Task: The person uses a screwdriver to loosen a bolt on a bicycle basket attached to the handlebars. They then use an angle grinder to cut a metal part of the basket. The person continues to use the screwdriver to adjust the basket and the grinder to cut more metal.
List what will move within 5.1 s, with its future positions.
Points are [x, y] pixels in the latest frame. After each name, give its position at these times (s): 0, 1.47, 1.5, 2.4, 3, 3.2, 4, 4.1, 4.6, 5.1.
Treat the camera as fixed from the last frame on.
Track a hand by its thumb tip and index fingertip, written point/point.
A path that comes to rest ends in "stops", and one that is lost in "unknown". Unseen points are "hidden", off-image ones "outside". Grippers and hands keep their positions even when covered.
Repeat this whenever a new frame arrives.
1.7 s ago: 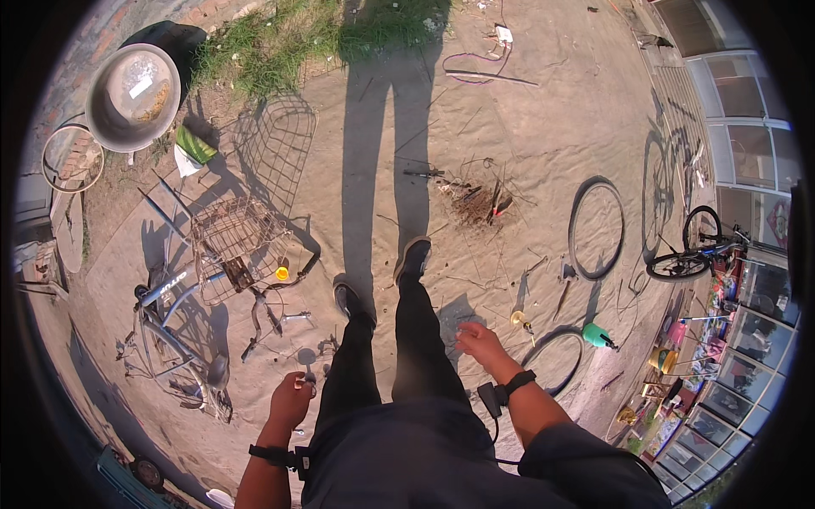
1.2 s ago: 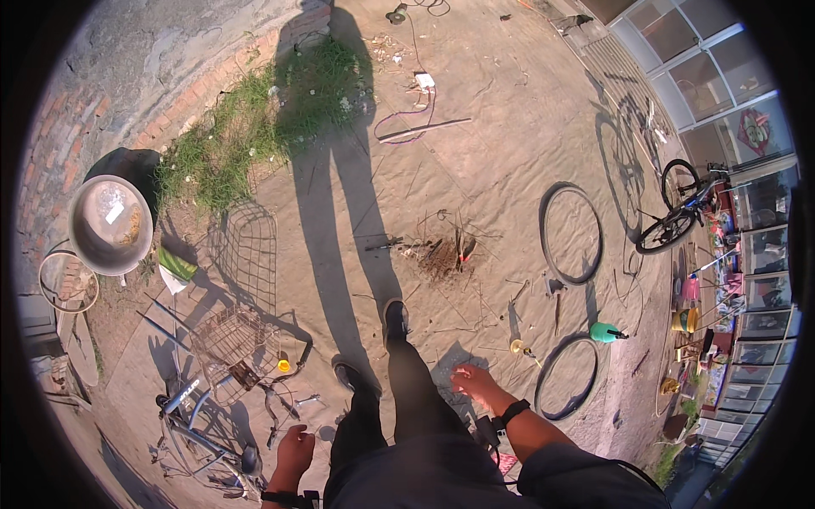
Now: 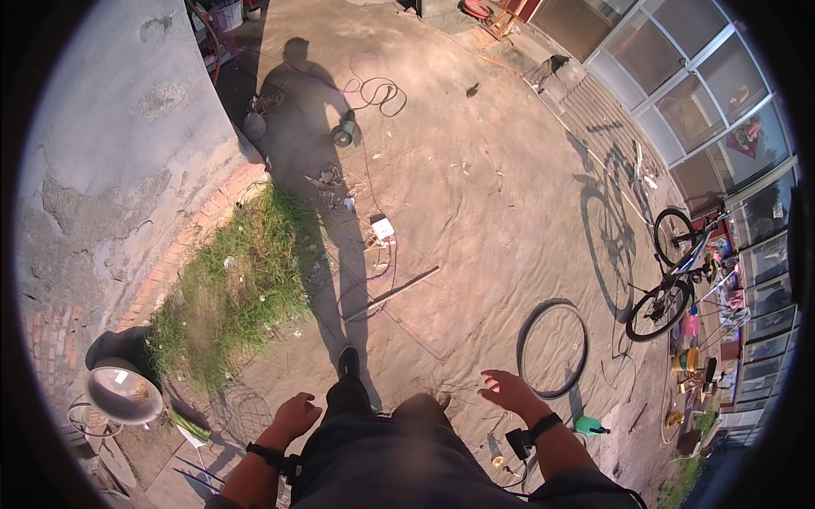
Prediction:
green angle grinder: [345, 130] [345, 130] [345, 130] [355, 130] [452, 146] [472, 177] [462, 211] stops
black power cord with plug: [391, 89] [391, 89] [391, 89] [392, 86] [386, 108] [393, 145] [381, 216] [381, 219] [379, 223] [374, 217]
left hand: [319, 411]/[309, 399] [365, 114]/[368, 123] [363, 115]/[367, 124] [349, 133]/[353, 132] [453, 146]/[450, 143] [472, 173]/[467, 169] [461, 206]/[458, 202] stops
right hand: [480, 394]/[485, 374] [408, 83]/[410, 89] [405, 85]/[407, 90] [392, 89]/[393, 91] [389, 100]/[393, 101] [396, 138]/[398, 134] [382, 214]/[387, 210] [382, 217]/[387, 212] [380, 222]/[385, 217] [375, 215]/[380, 210]

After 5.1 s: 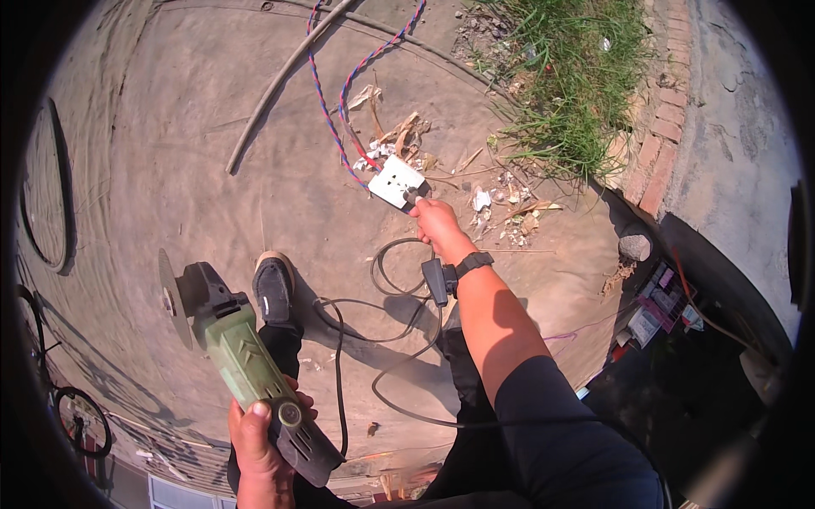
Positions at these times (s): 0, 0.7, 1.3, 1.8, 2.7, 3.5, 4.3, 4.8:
black power cord with plug: [414, 196] [399, 188] [395, 181] [396, 180] hidden hidden hidden hidden
right hand: [417, 200]/[413, 214] [402, 191]/[399, 207] [393, 178]/[393, 205] [391, 186]/[408, 193] unknown

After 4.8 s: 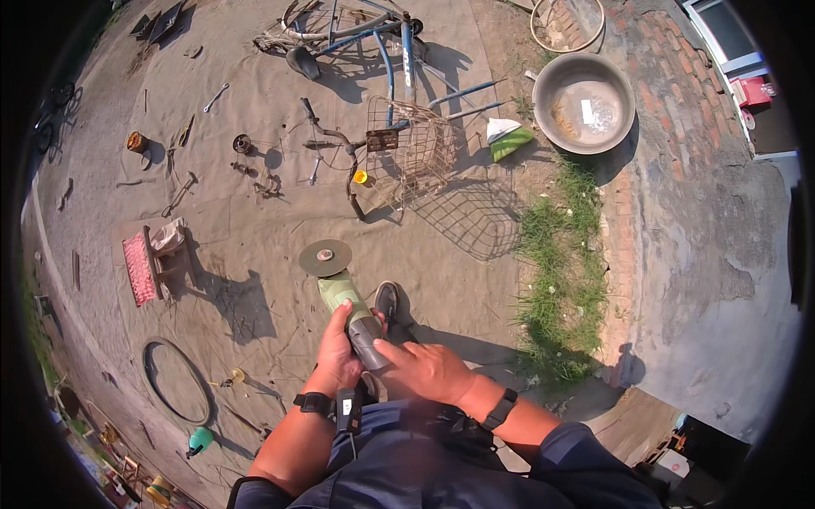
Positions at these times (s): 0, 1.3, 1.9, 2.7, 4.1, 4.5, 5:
green angle grinder: [344, 300] [308, 192] [330, 199] [333, 184] [354, 161] [346, 163] [345, 163]
left hand: [344, 300]/[370, 310] [310, 195]/[327, 215] [329, 203]/[342, 222] [332, 187]/[338, 204] [357, 171]/[359, 170] [351, 174]/[352, 174] [352, 173]/[352, 173]
right hand: [390, 374]/[376, 339] [308, 266]/[314, 219] [330, 269]/[338, 229] [318, 239]/[328, 213] [331, 206]/[341, 194] stops

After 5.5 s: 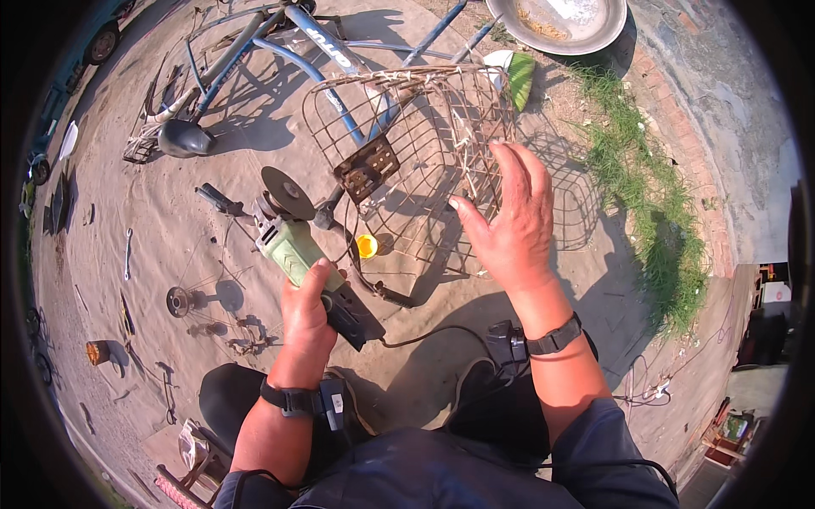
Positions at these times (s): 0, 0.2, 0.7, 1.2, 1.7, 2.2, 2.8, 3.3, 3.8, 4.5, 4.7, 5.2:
green angle grinder: [301, 258] [298, 254] [294, 252] [296, 252] [298, 253] [299, 257] [315, 265] [316, 267] [327, 258] [363, 268] [371, 268] [373, 263]
left hand: [321, 260]/[323, 260] [319, 259]/[321, 259] [313, 258]/[317, 257] [313, 258]/[318, 257] [315, 259]/[320, 259] [315, 260]/[323, 262] [331, 271]/[339, 277] [334, 273]/[341, 277] [336, 267]/[352, 269] [368, 279]/[383, 278] [384, 277]/[389, 278] [393, 277]/[391, 271]
right hand: [470, 196]/[498, 144] [471, 172]/[488, 112] [505, 169]/[517, 118] [483, 173]/[490, 114] [427, 175]/[416, 120] [396, 151]/[391, 101] [405, 180]/[408, 126] [433, 212]/[448, 189] [351, 333]/[361, 290] [376, 346]/[362, 324] [373, 338]/[387, 319] [390, 340]/[379, 328]

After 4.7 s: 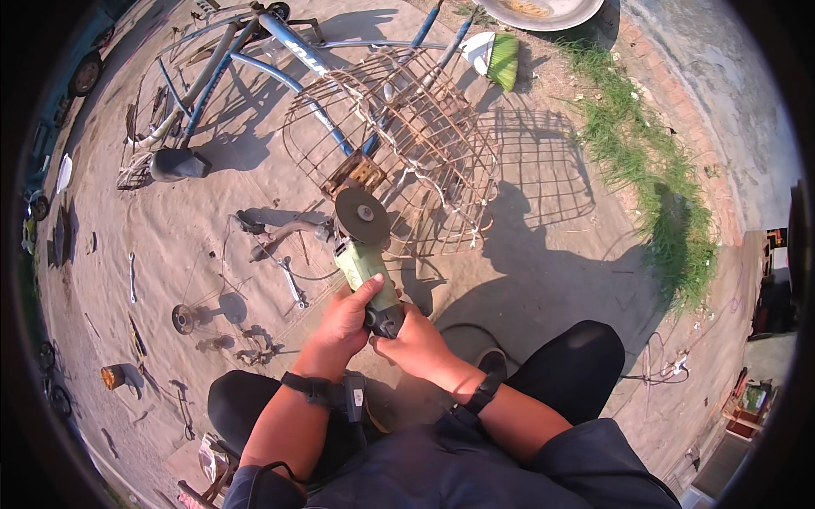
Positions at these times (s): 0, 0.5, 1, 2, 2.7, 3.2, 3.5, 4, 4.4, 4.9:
green angle grinder: [364, 268] [365, 263] [383, 265] [404, 249] [403, 245] [403, 239] stops
left hand: [377, 276]/[384, 277] [385, 276]/[384, 270] [407, 287]/[395, 276] [424, 270]/[412, 254] [420, 266]/[412, 251] [422, 262]/[413, 246] stops
right hand: [371, 339]/[386, 318] [388, 340]/[377, 329] [394, 355]/[396, 321] [411, 340]/[435, 294] [407, 334]/[428, 290] [399, 317]/[408, 296] stops

